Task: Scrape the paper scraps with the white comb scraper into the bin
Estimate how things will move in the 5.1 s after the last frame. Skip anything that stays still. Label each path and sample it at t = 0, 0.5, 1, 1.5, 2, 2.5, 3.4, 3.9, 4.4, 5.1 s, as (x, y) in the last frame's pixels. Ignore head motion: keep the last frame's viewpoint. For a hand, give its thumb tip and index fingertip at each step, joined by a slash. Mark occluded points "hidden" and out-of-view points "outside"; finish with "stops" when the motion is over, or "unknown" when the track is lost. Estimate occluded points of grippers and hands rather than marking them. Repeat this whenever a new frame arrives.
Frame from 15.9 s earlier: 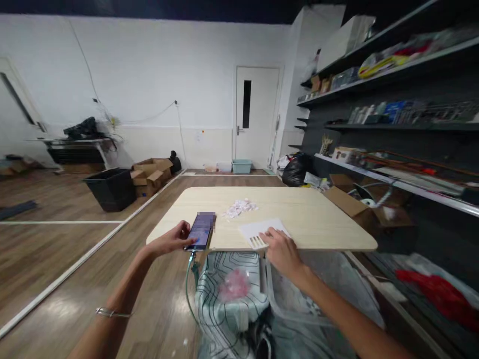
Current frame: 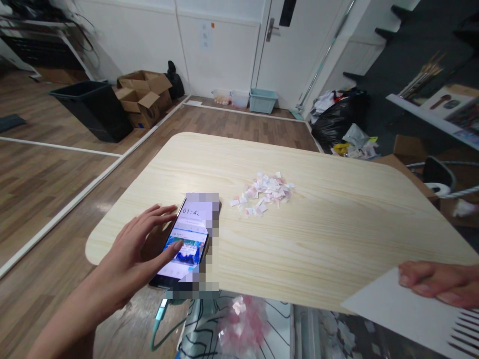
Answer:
white comb scraper: hidden hidden hidden (306, 222) (298, 228) (300, 240) (319, 209) (313, 215) (308, 220) (310, 232)
left hand: (181, 242)/(178, 220) (182, 251)/(177, 216) (179, 244)/(174, 213) (188, 206)/(190, 189) (190, 178)/(192, 168) stops

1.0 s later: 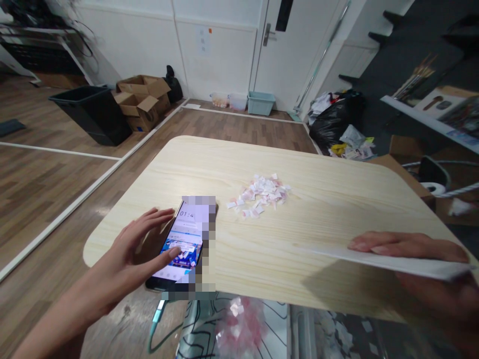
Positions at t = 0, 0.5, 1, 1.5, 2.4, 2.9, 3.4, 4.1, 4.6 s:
white comb scraper: hidden (299, 223) (292, 228) (294, 240) (312, 210) (307, 216) (302, 220) (304, 232) (314, 242)
left hand: (175, 247)/(171, 216) (185, 209)/(187, 192) (187, 181)/(190, 171) stops

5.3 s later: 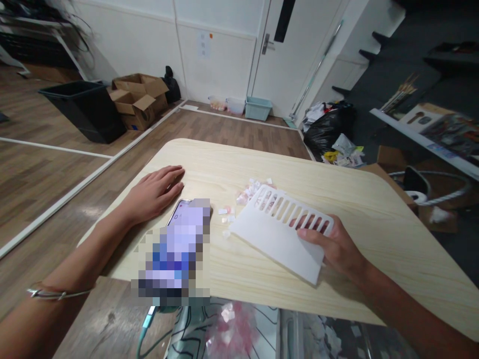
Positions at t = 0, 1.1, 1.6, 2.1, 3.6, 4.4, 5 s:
white comb scraper: (284, 230) (288, 250) (286, 241) (287, 259) (400, 310) (423, 310) (322, 235)
pile of paper scraps: (249, 193) (258, 194) stops
right hand: (290, 233)/(290, 233) (295, 255)/(296, 256) (295, 247)/(293, 246) (296, 265)/(293, 264) (421, 304)/(420, 306) (444, 306)/(443, 309) (332, 238)/(331, 237)

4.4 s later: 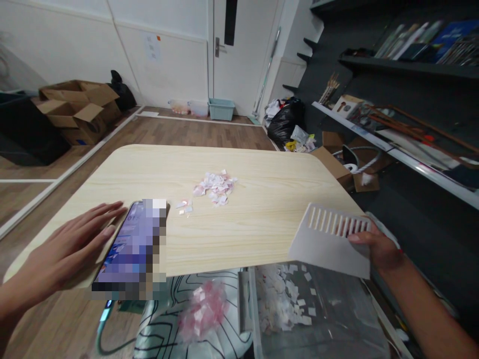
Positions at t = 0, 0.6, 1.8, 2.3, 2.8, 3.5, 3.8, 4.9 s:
white comb scraper: (333, 240) (262, 204) (281, 206) (309, 228) (289, 212) (292, 214) (291, 215) (281, 177)
right hand: (342, 233)/(343, 236) (267, 204)/(270, 205) (290, 205)/(291, 201) (318, 219)/(316, 218) (298, 209)/(295, 207) (300, 211)/(305, 211) (300, 211)/(308, 213) (280, 190)/(288, 190)

